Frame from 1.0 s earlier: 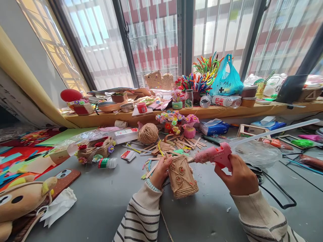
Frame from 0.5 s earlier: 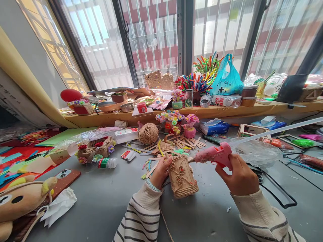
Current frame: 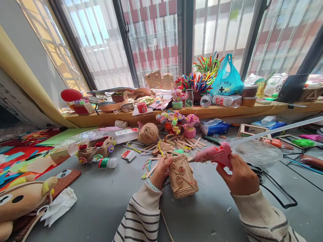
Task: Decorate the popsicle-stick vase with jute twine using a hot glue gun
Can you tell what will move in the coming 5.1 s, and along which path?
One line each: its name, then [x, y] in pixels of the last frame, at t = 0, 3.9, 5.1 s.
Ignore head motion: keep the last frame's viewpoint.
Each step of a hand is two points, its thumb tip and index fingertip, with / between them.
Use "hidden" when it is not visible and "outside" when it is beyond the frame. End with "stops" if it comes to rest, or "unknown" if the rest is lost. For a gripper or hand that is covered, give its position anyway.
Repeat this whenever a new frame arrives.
pink hot glue gun: [217, 155] [224, 154] [216, 162]
right hand: [220, 160]/[225, 155] [220, 159]/[229, 158] [211, 167]/[206, 159]

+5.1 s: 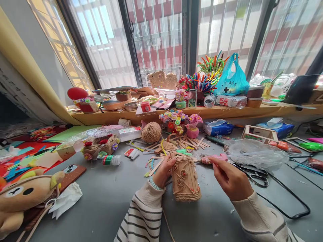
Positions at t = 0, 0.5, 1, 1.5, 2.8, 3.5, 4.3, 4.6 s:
right hand: [215, 168]/[209, 159] [202, 183]/[194, 163] [203, 182]/[193, 164] [205, 182]/[193, 165] [201, 185]/[195, 166] stops

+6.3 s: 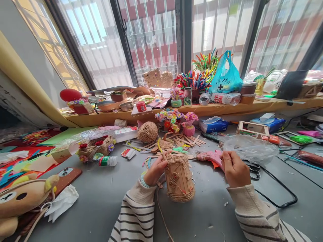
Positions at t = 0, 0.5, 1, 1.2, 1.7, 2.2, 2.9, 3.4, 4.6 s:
twine-decorated popsicle-stick vase: [180, 177] [179, 179] [179, 187] [180, 192] [181, 193] [184, 186] [183, 178] [178, 174] [177, 173]
left hand: [167, 161]/[173, 149] [167, 163]/[174, 150] [167, 175]/[176, 151] [167, 187]/[179, 157] [166, 191]/[181, 160] [170, 177]/[177, 155] [183, 195]/[171, 148] [178, 167]/[167, 146] [175, 162]/[168, 147]
right hand: [223, 153]/[220, 158] [212, 157]/[212, 166] [208, 160]/[209, 164] [208, 161]/[211, 168] [209, 160]/[210, 164] [208, 161]/[208, 161] [209, 160]/[212, 169] [207, 160]/[208, 163] [190, 187]/[187, 160]

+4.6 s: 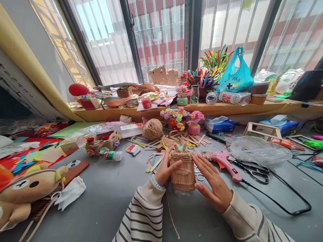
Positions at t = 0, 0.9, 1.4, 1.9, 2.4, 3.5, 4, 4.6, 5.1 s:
twine-decorated popsicle-stick vase: [183, 171] [183, 171] [177, 168] [169, 173] [181, 170] [186, 170] stops
left hand: [181, 160]/[173, 144] [173, 154]/[174, 146] [169, 153]/[173, 144] [155, 155]/[171, 146] [177, 158]/[173, 144] [182, 161]/[173, 146] stops
right hand: [197, 186]/[194, 159] [196, 185]/[195, 158] [200, 180]/[201, 154] [201, 178]/[200, 156] [198, 198]/[193, 160] unknown

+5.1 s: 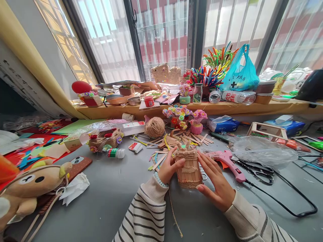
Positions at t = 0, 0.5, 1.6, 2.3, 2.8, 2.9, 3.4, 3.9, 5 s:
twine-decorated popsicle-stick vase: [188, 168] [186, 166] [184, 165] [186, 165] [186, 162] [185, 162] [187, 166] stops
left hand: [185, 158]/[178, 145] [183, 155]/[169, 144] [184, 157]/[170, 143] [190, 167]/[172, 141] [169, 158]/[171, 142] [163, 152]/[170, 142] [167, 149]/[175, 147] [170, 151]/[176, 147] [172, 155]/[174, 147]
right hand: [197, 186]/[198, 157] [194, 194]/[190, 166] [196, 195]/[192, 165] [200, 190]/[201, 156] [193, 199]/[191, 167] [189, 203]/[186, 172] [195, 189]/[193, 174] [203, 183]/[199, 174] [198, 179]/[199, 172]

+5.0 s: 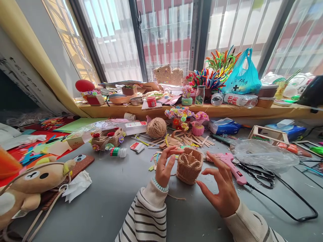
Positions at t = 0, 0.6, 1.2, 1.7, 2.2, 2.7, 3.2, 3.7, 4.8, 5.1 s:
twine-decorated popsicle-stick vase: [189, 166] [189, 166] [191, 166] [190, 166] [182, 157] [174, 150] [168, 143] [174, 155] [178, 153] [175, 152]
short piece of jute twine: [175, 198] [175, 198] [175, 198] [175, 198] [175, 198] [163, 193] [195, 168] [240, 157] [224, 188] [219, 191]
left hand: [174, 156]/[176, 148] [175, 165]/[175, 159] [184, 166]/[183, 155] [186, 166]/[183, 163] [176, 148]/[171, 148] [170, 142]/[163, 144] [166, 138]/[161, 139] [171, 150]/[167, 150] [200, 193]/[200, 189] [175, 159]/[160, 135]
right hand: [199, 180]/[201, 174] [193, 172]/[199, 160] [200, 172]/[206, 157] [205, 170]/[208, 157] [213, 168]/[212, 162] [170, 213]/[170, 199] [201, 170]/[200, 174] [258, 156]/[254, 149] [220, 175]/[216, 172] [222, 169]/[218, 166]

